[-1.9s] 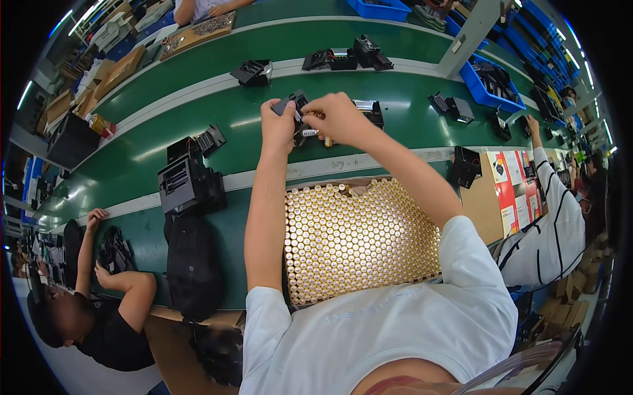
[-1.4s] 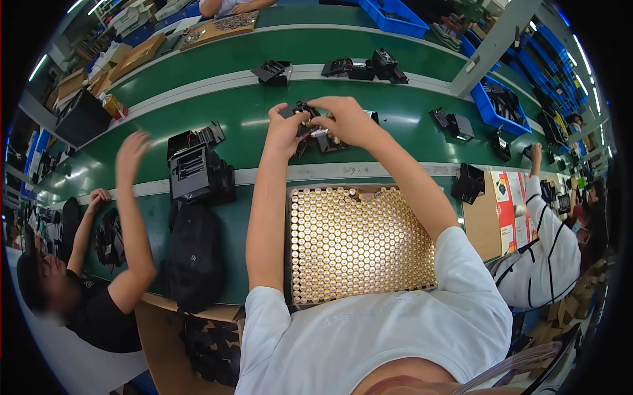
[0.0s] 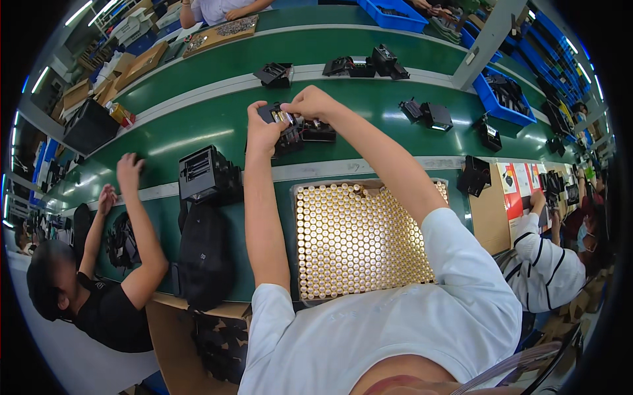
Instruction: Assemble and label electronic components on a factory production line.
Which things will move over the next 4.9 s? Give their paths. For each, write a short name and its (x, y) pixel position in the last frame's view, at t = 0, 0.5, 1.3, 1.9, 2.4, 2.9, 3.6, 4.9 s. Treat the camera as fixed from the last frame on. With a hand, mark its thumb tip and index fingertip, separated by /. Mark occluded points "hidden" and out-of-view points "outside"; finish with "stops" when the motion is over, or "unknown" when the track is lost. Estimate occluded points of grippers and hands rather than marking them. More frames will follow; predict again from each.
black device housing with battery holder: (277, 120) (255, 123) (233, 136) stops
black device housing with battery holder: (316, 130) (316, 130) (329, 120) (317, 117) (326, 126) (299, 123) (287, 122) (246, 143)
black device housing with battery holder: (429, 115) (429, 115) (429, 115) (429, 115) (429, 115) (429, 115) (429, 115) (310, 117)
left hand: (286, 124)/(264, 104) (258, 126)/(243, 110) (301, 143)/(294, 124) (295, 114)/(292, 103) (304, 106)/(306, 103) (295, 106)/(289, 105) (298, 114)/(282, 103) (257, 122)/(242, 109)
right hand: (282, 107)/(295, 118) (323, 128)/(326, 126) (365, 193)/(370, 193) (360, 187)/(368, 183) (316, 107)/(325, 110) (308, 119)/(305, 112) (301, 94)/(288, 89) (307, 121)/(298, 101)

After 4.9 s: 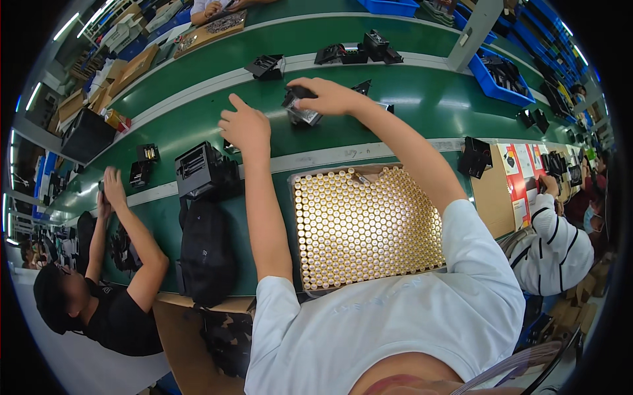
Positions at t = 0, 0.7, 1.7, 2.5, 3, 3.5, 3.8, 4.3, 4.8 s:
black device housing with battery holder: (302, 105) (357, 230) (365, 234) stops
black device housing with battery holder: (378, 103) (378, 103) (373, 114) (375, 108) (358, 111) (334, 106) (334, 105) (341, 109) (345, 106)
left hand: (251, 115)/(235, 103) (316, 105)/(317, 82) (307, 104)/(301, 93) (336, 110)/(330, 91) (331, 96)/(328, 90) (317, 90)/(315, 90) (322, 96)/(308, 88) (341, 109)/(320, 84) (333, 112)/(319, 83)
right hand: (301, 110)/(291, 91) (384, 240)/(360, 222) (356, 196)/(359, 187) (355, 194)/(361, 186) (343, 99)/(352, 107) (333, 114)/(341, 114) (339, 116)/(346, 112) (326, 85)/(327, 79) (339, 100)/(337, 98)

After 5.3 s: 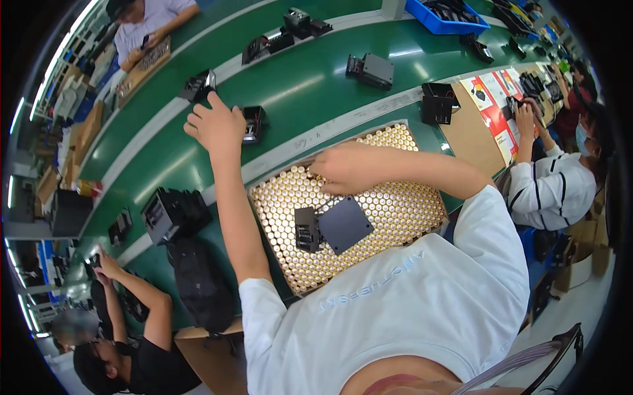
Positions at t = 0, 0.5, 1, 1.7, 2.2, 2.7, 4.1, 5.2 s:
black device housing with battery holder: (371, 70) (371, 70) (376, 76) (343, 86) (304, 99) (272, 105) (244, 123) (236, 136)
handful of gold batteries: hidden hidden hidden hidden hidden (300, 110) (278, 102) hidden
left hand: (229, 109)/(211, 95) (333, 85)/(327, 57) (354, 95)/(338, 70) (313, 95)/(308, 77) (286, 97)/(271, 89) (263, 96)/(253, 92) (273, 102)/(255, 88) (240, 111)/(221, 101)
right hand: (327, 184)/(326, 174) (308, 184)/(319, 172) (305, 192)/(319, 178) (310, 191)/(313, 177) (310, 182)/(319, 172) (288, 103)/(302, 114) (250, 91)/(264, 78) (320, 167)/(318, 164)

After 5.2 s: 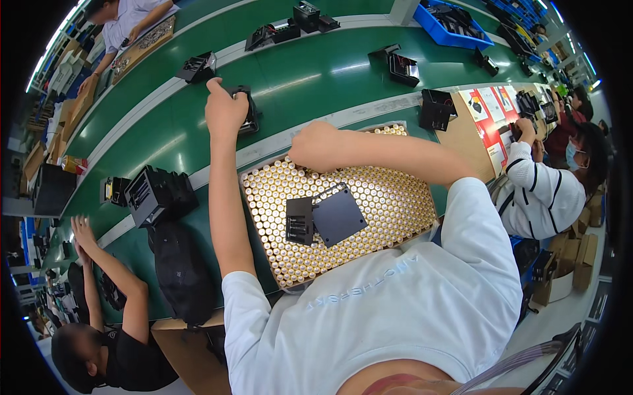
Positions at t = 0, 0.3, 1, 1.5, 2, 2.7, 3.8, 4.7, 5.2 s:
black device housing with battery holder: (244, 111) (226, 108) (226, 108) (226, 108) (226, 108) (226, 108) (226, 108) (226, 108) hidden
black device housing with battery holder: (399, 65) (399, 65) (399, 65) (373, 64) (344, 71) (308, 85) (274, 94) (254, 103) (244, 109)
handful of gold batteries: hidden hidden (333, 107) (357, 59) (330, 63) (319, 77) (318, 79) (324, 92) hidden
left hand: (240, 96)/(221, 84) (232, 93)/(215, 76) (334, 60)/(331, 58) (335, 62)/(329, 53) (316, 56)/(310, 51) (291, 54)/(297, 59) (284, 79)/(275, 70) (259, 80)/(249, 75) (288, 75)/(285, 57)
right hand: (315, 160)/(313, 157) (315, 165)/(311, 162) (338, 119)/(342, 113) (354, 51)/(360, 54) (322, 60)/(341, 65) (302, 74)/(325, 71) (301, 76)/(312, 69) (292, 78)/(304, 88) (336, 176)/(333, 166)

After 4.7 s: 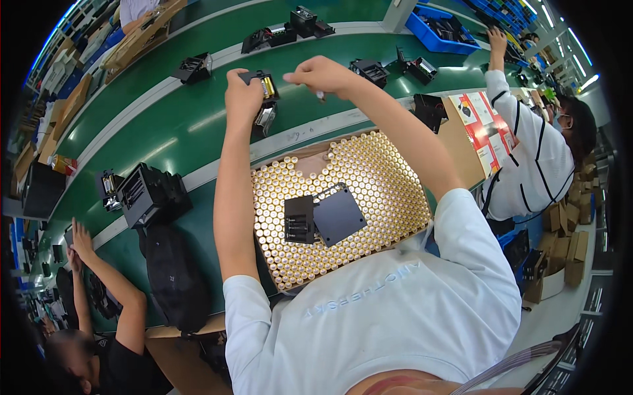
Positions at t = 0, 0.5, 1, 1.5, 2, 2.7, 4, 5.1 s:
black device housing with battery holder: (369, 72) (369, 72) (369, 72) (344, 65) (334, 74) (295, 74) (274, 77) (229, 103)
handful of gold batteries: hidden hidden hidden (317, 113) (309, 79) hidden hidden hidden
left hand: (255, 82)/(245, 76) (284, 77)/(281, 59) (325, 70)/(310, 63) (304, 74)/(303, 66) (298, 64)/(291, 62) (290, 78)/(272, 67) (264, 90)/(249, 68) (234, 100)/(222, 85)
right hand: (289, 80)/(300, 90) (332, 178)/(328, 168) (325, 181)/(325, 174) (315, 106)/(315, 110) (302, 70)/(317, 72) (281, 61)/(298, 65) (274, 88)/(286, 95) (240, 87)/(248, 86)

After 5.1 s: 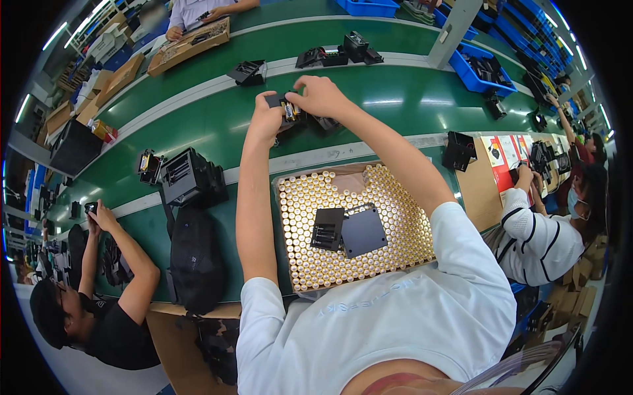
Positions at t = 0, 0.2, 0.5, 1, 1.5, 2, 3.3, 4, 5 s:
black device housing with battery holder: (286, 112) (282, 112) (272, 116) (261, 116) (168, 159) stops
black device housing with battery holder: (322, 121) (322, 121) (322, 121) (322, 121) (325, 113) (319, 117) (305, 122) (302, 116) (303, 124)
left hand: (284, 109)/(274, 93) (277, 107)/(269, 93) (261, 109)/(253, 97) (245, 113)/(233, 98) (281, 122)/(294, 107) (300, 101)/(301, 99) (305, 100)/(295, 95) (311, 106)/(291, 91) (278, 109)/(268, 97)
right hand: (292, 99)/(299, 98) (287, 108)/(299, 115) (285, 115)/(298, 118) (335, 111)/(337, 111) (347, 142)/(341, 145) (319, 107)/(317, 104) (312, 109)/(299, 101) (340, 170)/(335, 167) (342, 176)/(347, 172)

